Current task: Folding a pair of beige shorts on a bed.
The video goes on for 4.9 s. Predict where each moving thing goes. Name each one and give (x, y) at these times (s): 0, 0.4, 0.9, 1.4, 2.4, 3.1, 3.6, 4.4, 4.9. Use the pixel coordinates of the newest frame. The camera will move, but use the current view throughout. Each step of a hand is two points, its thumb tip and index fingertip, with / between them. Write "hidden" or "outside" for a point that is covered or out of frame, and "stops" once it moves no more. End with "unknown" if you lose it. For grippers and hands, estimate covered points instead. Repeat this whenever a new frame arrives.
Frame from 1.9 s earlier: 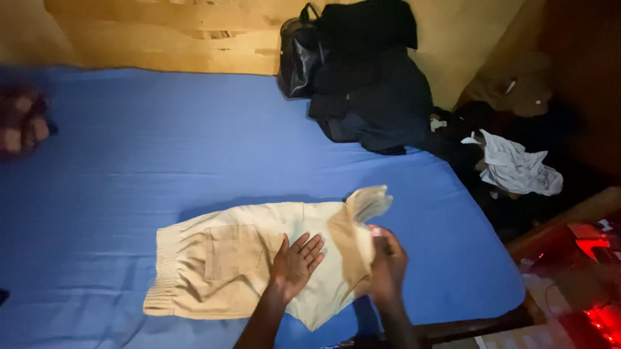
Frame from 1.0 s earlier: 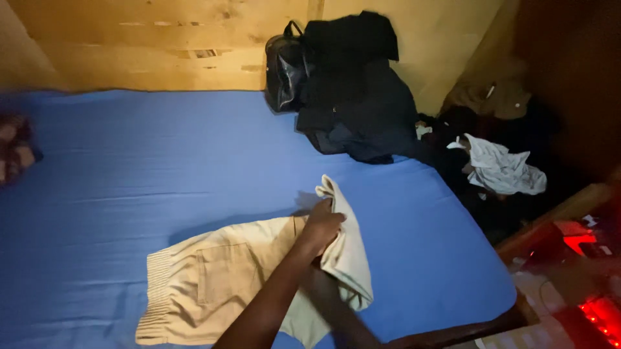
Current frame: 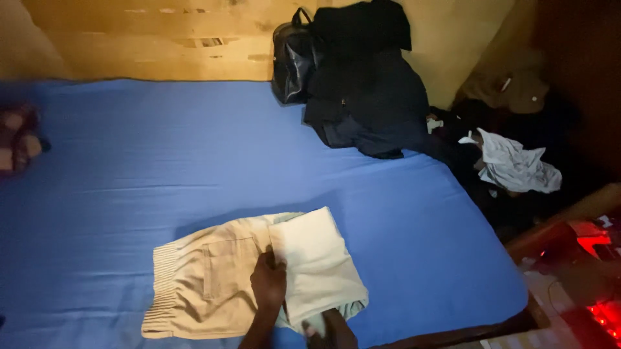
left hand: (283, 262)/(272, 253) (316, 207)/(303, 194) (326, 209)/(325, 204) (330, 223)/(323, 216) (331, 242)/(330, 219) (314, 244)/(305, 221) (306, 260)/(290, 234) (300, 261)/(282, 236) (300, 261)/(283, 235)
right hand: (316, 317)/(325, 296) (358, 285)/(335, 294) (354, 294)/(342, 295) (353, 316)/(353, 322) (320, 271)/(339, 244) (306, 271)/(322, 240) (304, 274)/(317, 242) (309, 287)/(299, 266) unknown

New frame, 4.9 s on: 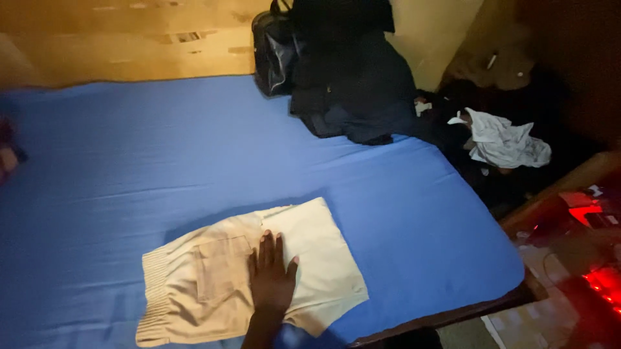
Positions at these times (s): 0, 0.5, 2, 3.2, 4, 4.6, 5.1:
left hand: (296, 258)/(277, 233) (298, 256)/(279, 231) (166, 310)/(171, 315) (167, 312)/(174, 307) (169, 312)/(176, 306) (169, 311)/(174, 305) (164, 310)/(168, 308)

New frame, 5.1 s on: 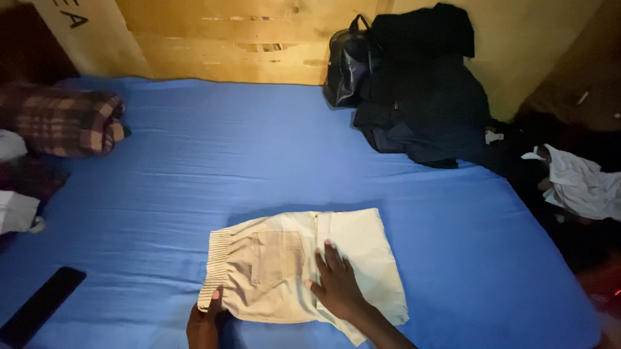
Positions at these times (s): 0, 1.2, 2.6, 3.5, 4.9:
beige shorts: (305, 269) (342, 262) (348, 269) stops
left hand: (215, 291)/(217, 290) (362, 276)/(344, 230) (362, 288)/(352, 256) (350, 247)/(341, 219) (298, 262)/(299, 254)
right hand: (309, 281)/(320, 249) (358, 237)/(358, 209) (349, 245)/(352, 221) (359, 255)/(372, 229) (390, 251)/(386, 257)

